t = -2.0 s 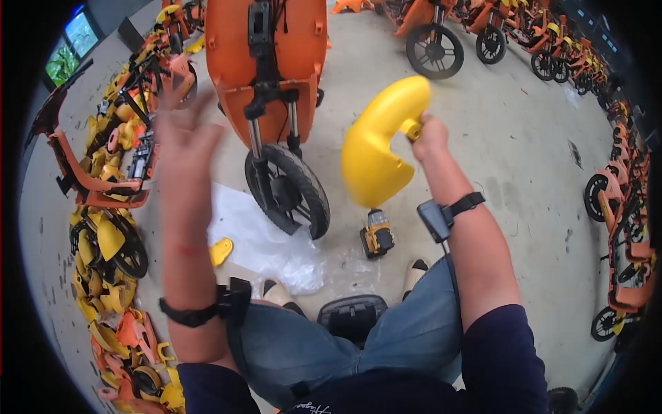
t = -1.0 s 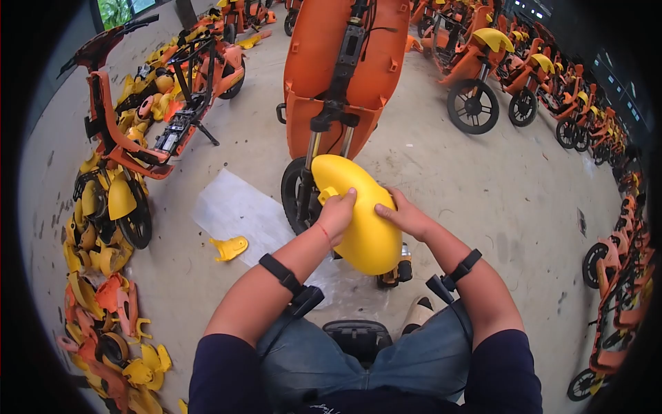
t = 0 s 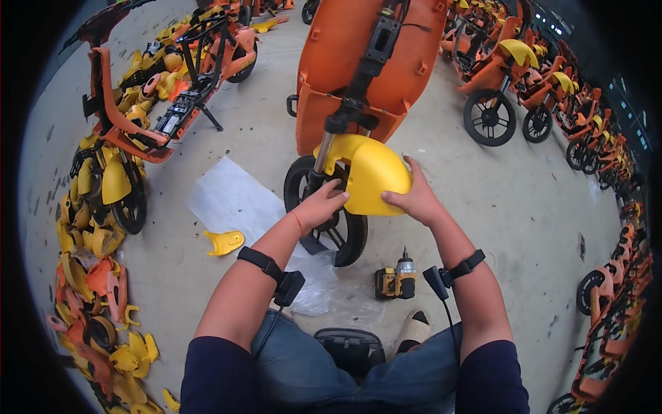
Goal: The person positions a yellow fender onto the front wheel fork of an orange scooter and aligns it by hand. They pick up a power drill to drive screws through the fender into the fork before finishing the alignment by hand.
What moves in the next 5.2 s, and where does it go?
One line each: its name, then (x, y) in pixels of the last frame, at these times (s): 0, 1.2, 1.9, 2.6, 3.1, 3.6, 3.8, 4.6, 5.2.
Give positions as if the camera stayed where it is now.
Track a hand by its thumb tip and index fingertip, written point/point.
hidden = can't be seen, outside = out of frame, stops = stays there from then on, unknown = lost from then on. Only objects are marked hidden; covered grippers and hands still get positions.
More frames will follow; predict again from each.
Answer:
yellow fender: (369, 173) (370, 165) (368, 169) (360, 166) (351, 172) (341, 179) (339, 180) (337, 179) (348, 194)
left hand: (348, 195)/(339, 184) (365, 190)/(353, 171) (360, 197)/(349, 176) (343, 199)/(336, 167) (323, 201)/(304, 182) (339, 212)/(321, 193) (338, 210)/(319, 196) (346, 210)/(320, 199) (336, 214)/(335, 207)
right hand: (385, 193)/(409, 157) (397, 189)/(404, 161) (386, 195)/(403, 158) (376, 188)/(391, 154) (365, 193)/(386, 162) (350, 201)/(367, 165) (346, 204)/(363, 167) (343, 205)/(363, 166) (362, 296)/(363, 297)

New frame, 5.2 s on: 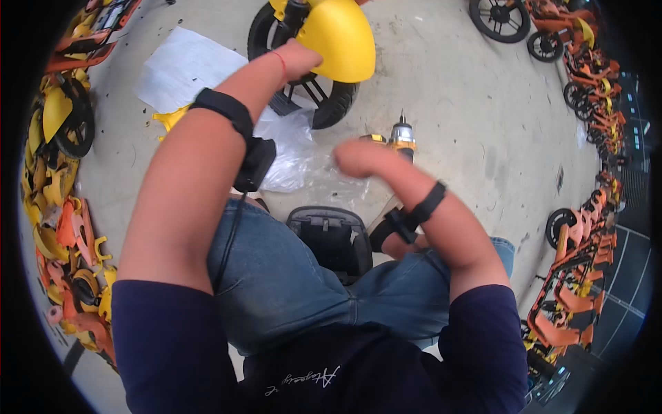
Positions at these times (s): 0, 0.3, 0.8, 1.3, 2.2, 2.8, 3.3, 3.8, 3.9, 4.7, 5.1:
yellow fender: (336, 36) (328, 39) (327, 42) (331, 41) (334, 39) (364, 28) (355, 46) (364, 50) (363, 49) (366, 48) (357, 44)
yellow and black power drill: (397, 141) (397, 141) (397, 141) (397, 141) (397, 141) (397, 141) (397, 141) (397, 141) (397, 141) (380, 146) (377, 144)
left hand: (319, 59)/(317, 52) (310, 66)/(306, 47) (297, 62)/(293, 59) (307, 67)/(304, 62) (312, 54)/(316, 50) (325, 24)/(347, 33) (353, 28)/(356, 36) (362, 26)/(363, 25) (362, 25)/(361, 23) (355, 35)/(355, 41) (346, 33)/(345, 37)
right hand: (349, 167)/(349, 168) (325, 256)/(322, 256) (317, 247)/(312, 247) (319, 249)/(315, 249) (319, 167)/(312, 161) (349, 56)/(357, 41) (412, 107)/(424, 109) (398, 121)/(395, 123) (403, 138)/(402, 135) (384, 156)/(385, 146) (363, 160)/(374, 149)

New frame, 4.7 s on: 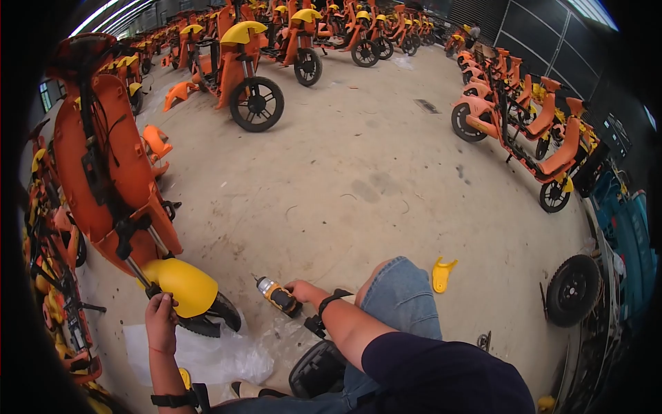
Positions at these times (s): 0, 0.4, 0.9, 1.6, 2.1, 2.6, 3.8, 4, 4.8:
yellow fender: (182, 286) (180, 286) (167, 287) (166, 295) (177, 281) (174, 279) stops
left hand: (166, 296)/(171, 295) (166, 295)/(170, 294) (210, 306)/(213, 316) (150, 282)/(155, 283) (177, 315)/(179, 310) (190, 304)/(190, 299) (189, 307)/(188, 300) (186, 308)/(185, 300) (192, 305)/(189, 300)
right hand: (288, 297)/(284, 290) (282, 313)/(283, 297) (273, 304)/(279, 298) (263, 350)/(273, 343) (212, 303)/(216, 309) (206, 286)/(202, 290) (207, 277)/(202, 278) stops

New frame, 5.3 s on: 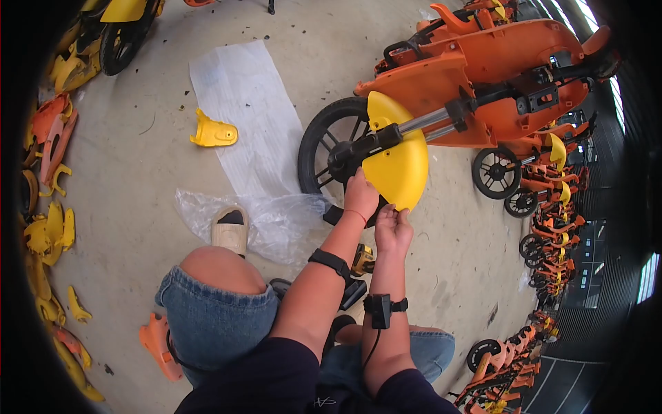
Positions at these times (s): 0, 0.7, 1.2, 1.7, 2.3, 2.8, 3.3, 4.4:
left hand: (368, 179)/(365, 168) (370, 163)/(367, 157) (375, 163)/(369, 157) (377, 163)/(371, 156) (386, 158)/(382, 152) (384, 158)/(384, 151) (371, 145)/(362, 142) (373, 147)/(368, 141)
right hand: (408, 210)/(404, 201) (408, 210)/(404, 202) (410, 211)/(405, 202) (411, 210)/(407, 201) (408, 210)/(405, 202) (407, 209)/(404, 201) (398, 203)/(395, 197) (398, 201)/(393, 195)

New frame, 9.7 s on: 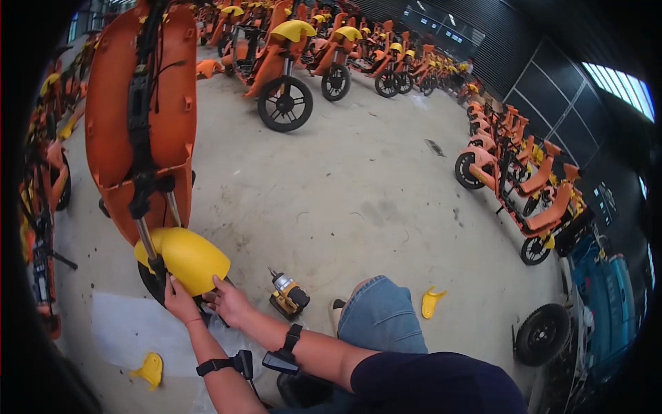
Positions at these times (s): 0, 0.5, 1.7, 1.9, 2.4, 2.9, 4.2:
left hand: (171, 276)/(167, 273) (168, 275)/(167, 274) (168, 277)/(166, 276) (167, 277)/(167, 276) (72, 266)/(71, 262) (121, 278)/(123, 276) (155, 261)/(157, 257)
right hand: (215, 276)/(207, 279) (215, 277)/(208, 281) (219, 281)/(214, 284) (214, 281)/(210, 284) (212, 280)/(208, 282) (223, 282)/(223, 280) (228, 267)/(221, 271)

